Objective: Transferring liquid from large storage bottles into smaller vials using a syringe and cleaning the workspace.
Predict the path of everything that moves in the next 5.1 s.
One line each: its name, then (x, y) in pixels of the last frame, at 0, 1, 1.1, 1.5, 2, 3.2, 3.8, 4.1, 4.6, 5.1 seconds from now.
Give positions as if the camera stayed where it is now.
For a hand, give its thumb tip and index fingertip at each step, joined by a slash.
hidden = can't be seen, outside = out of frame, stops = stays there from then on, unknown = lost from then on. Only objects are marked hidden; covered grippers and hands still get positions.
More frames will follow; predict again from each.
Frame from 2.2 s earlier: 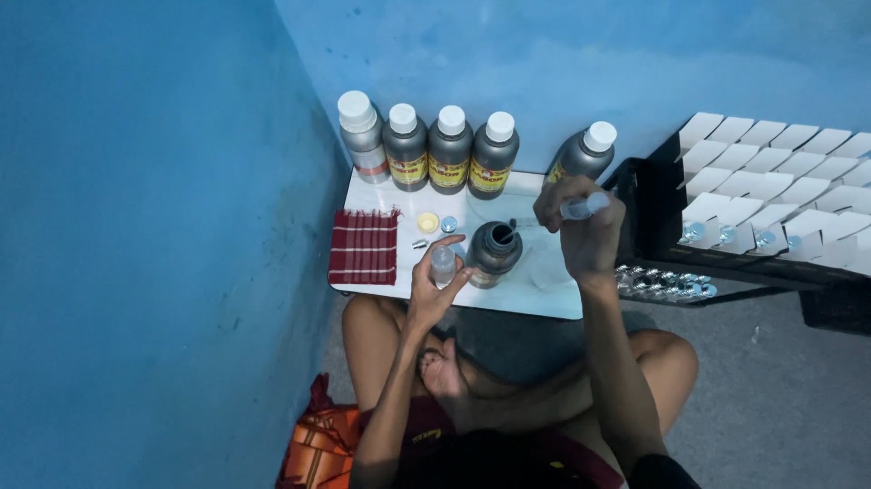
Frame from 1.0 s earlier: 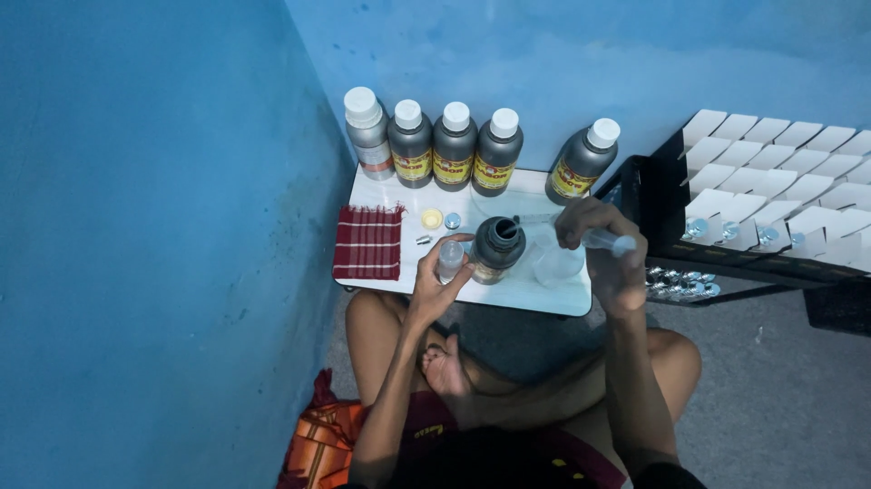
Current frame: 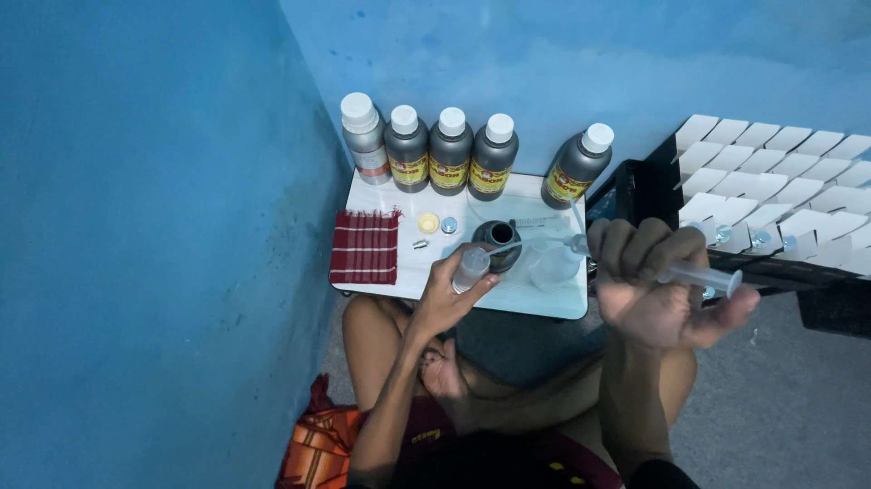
clear syringe with tube: (667, 269) (681, 273) (691, 276) (690, 280) (681, 270) (650, 240) (662, 268) (658, 276) (638, 225) (623, 198)
small clear glass vial: (471, 269) (494, 269) (494, 270) (495, 271) stops
left hand: (496, 279)/(493, 251) (517, 282)/(518, 256) (518, 283)/(519, 257) (519, 284)/(520, 255) (520, 285)/(518, 256) (523, 293)/(524, 263) (524, 292)/(526, 262) (523, 292)/(526, 261) (530, 293)/(522, 280) (528, 288)/(529, 267)
right hand: (750, 294)/(651, 284) (738, 288)/(709, 257) (735, 292)/(725, 261) (725, 297)/(725, 268) (716, 295)/(703, 256) (712, 258)/(632, 249) (703, 262)/(658, 270) (700, 281)/(652, 269) (687, 237)/(627, 200) (681, 179)/(605, 192)

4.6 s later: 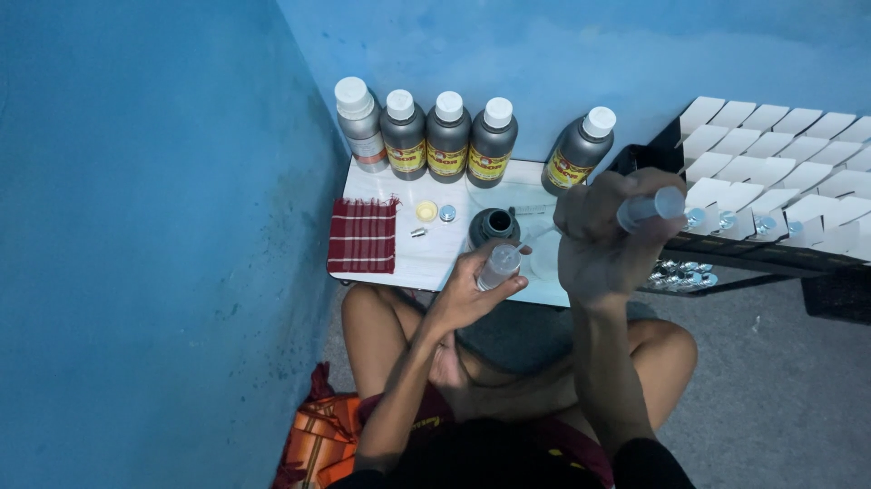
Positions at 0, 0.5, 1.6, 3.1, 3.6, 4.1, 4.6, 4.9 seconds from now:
clear syringe with tube: (636, 212) (619, 184) (624, 192) (587, 296) (580, 300) (517, 329) (473, 329) (446, 325)
small clear glass vial: (498, 266) (498, 264) (450, 233) (449, 242) stops
red and white checked cloth: (363, 236) (363, 236) (363, 236) (363, 236) (363, 236) (356, 230) (384, 277) (418, 302)
left hand: (527, 283)/(519, 270) (525, 278)/(526, 257) (455, 249)/(447, 220) (324, 228)/(351, 213) (317, 250)/(335, 221) (391, 254)/(369, 230) (361, 283)/(376, 284) (420, 318)/(414, 323)
right hand: (686, 224)/(624, 187) (679, 163)/(601, 178) (645, 192)/(619, 178) (621, 300)/(623, 290) (606, 313)/(609, 305) (526, 360)/(537, 347) (453, 337)/(461, 327) (417, 326)/(429, 319)

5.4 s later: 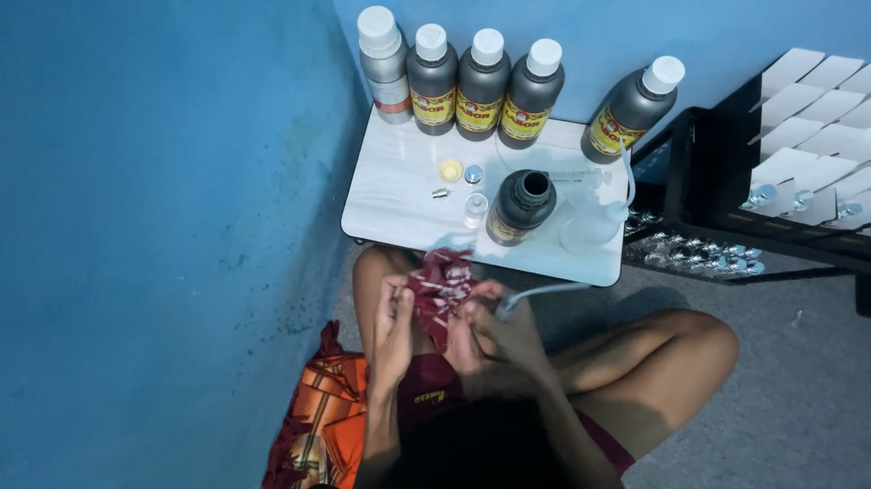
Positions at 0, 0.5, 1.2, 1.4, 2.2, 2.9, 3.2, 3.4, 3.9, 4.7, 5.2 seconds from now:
clear syringe with tube: (505, 310) (519, 320) (526, 332) (494, 329) (507, 355) (537, 347) (504, 332) (502, 346) (526, 373) (651, 81) (598, 109)
red and white checked cloth: (442, 289) (431, 288) (389, 289) (437, 280) (467, 294) (404, 260) (467, 289) (458, 296) (418, 279) (410, 290) (414, 294)
left hand: (408, 286)/(416, 284) (362, 278)/(373, 272) (314, 323)/(366, 262) (426, 302)/(435, 283) (436, 276)/(446, 256) (354, 274)/(377, 235) (449, 296)/(463, 278) (436, 284)/(455, 272) (380, 260)/(403, 258) (409, 333)/(393, 290) (390, 329)/(399, 309)
right hand: (463, 310)/(469, 297) (481, 307)/(477, 324) (527, 355)/(514, 333) (490, 349)/(490, 313) (504, 367)/(500, 345) (528, 365)/(534, 337) (501, 344)/(504, 319) (493, 354)/(493, 337) (533, 388)/(523, 366) (675, 99)/(678, 79) (609, 117)/(605, 109)

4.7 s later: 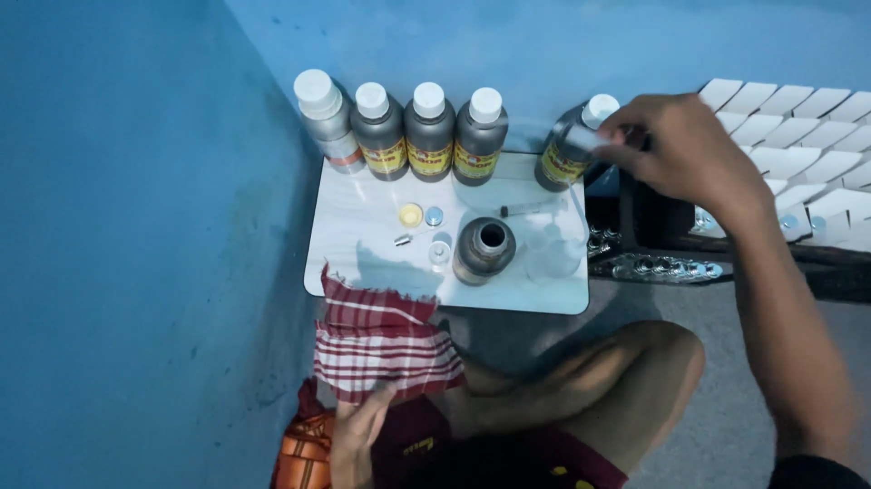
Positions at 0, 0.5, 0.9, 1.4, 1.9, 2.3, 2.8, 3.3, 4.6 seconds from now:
clear syringe with tube: (588, 139) (543, 162) (528, 174) (510, 200) (512, 208) (517, 197) stops
red and white checked cloth: (382, 346) (388, 346) (385, 340) (379, 341) (377, 344) (377, 335) (457, 354) (469, 379) (457, 402)
left hand: (385, 394)/(365, 350) (365, 392)/(373, 370) (358, 390)/(368, 349) (356, 396)/(351, 337) (353, 404)/(348, 345) (356, 406)/(347, 337) (421, 417)/(439, 377) (413, 361)/(387, 313) (368, 378)/(374, 378)
right hand: (613, 154)/(613, 135) (555, 169)/(551, 160) (539, 177)/(534, 173) (519, 207)/(519, 201) (528, 213)/(525, 205) (535, 177)/(518, 177) (570, 362)/(551, 333) (540, 394)/(528, 379) (537, 396)/(546, 409)

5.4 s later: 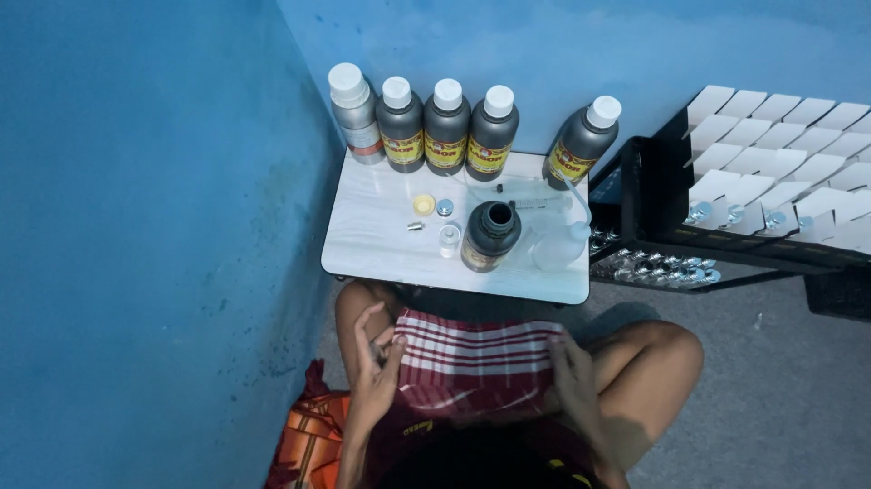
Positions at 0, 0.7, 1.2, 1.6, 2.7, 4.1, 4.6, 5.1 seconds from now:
red and white checked cloth: (476, 361) (480, 361) (494, 329) (508, 292) (521, 273) (466, 371) (405, 332) (361, 219)
left hand: (402, 343)/(380, 308) (418, 367)/(386, 310) (404, 329)/(380, 281) (416, 316)/(404, 254) (401, 280)/(401, 267) (452, 384)/(465, 344) (367, 328)/(374, 311) (330, 261)/(334, 247)
right hand: (555, 344)/(541, 333) (535, 376)/(548, 327) (573, 343)/(591, 289) (611, 301)/(618, 262) (646, 250)/(644, 243) (457, 386)/(463, 356) (415, 330)/(402, 294) (387, 254)/(381, 249)

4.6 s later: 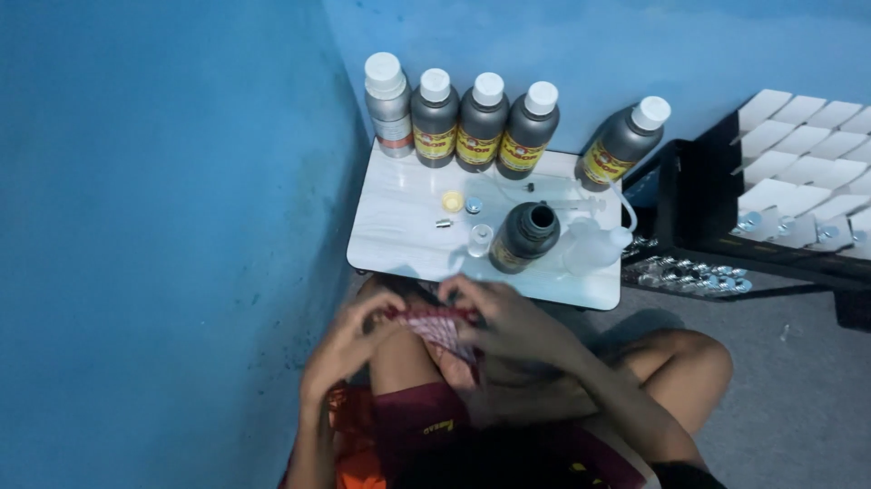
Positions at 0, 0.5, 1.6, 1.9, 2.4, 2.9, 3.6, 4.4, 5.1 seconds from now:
red and white checked cloth: (438, 330) (391, 212) (393, 233) stops
small yellowish bottle plug: (452, 201) (452, 201) (452, 201) (452, 201) (452, 201) (452, 201) (459, 199) (549, 213) hidden
left hand: (399, 324)/(408, 307) (361, 254)/(367, 241) (467, 352)/(470, 350) (472, 383)/(463, 361) (482, 386)/(498, 376) (472, 270)/(458, 238) (456, 211)/(459, 205) (540, 231)/(548, 222) (549, 228)/(559, 221)
right hand: (454, 329)/(441, 291) (417, 249)/(411, 244) (467, 373)/(465, 351) (464, 386)/(461, 357) (523, 400)/(509, 366) (578, 340)/(567, 331) (561, 350)/(551, 341) (548, 352)/(538, 345) (555, 241)/(549, 218)

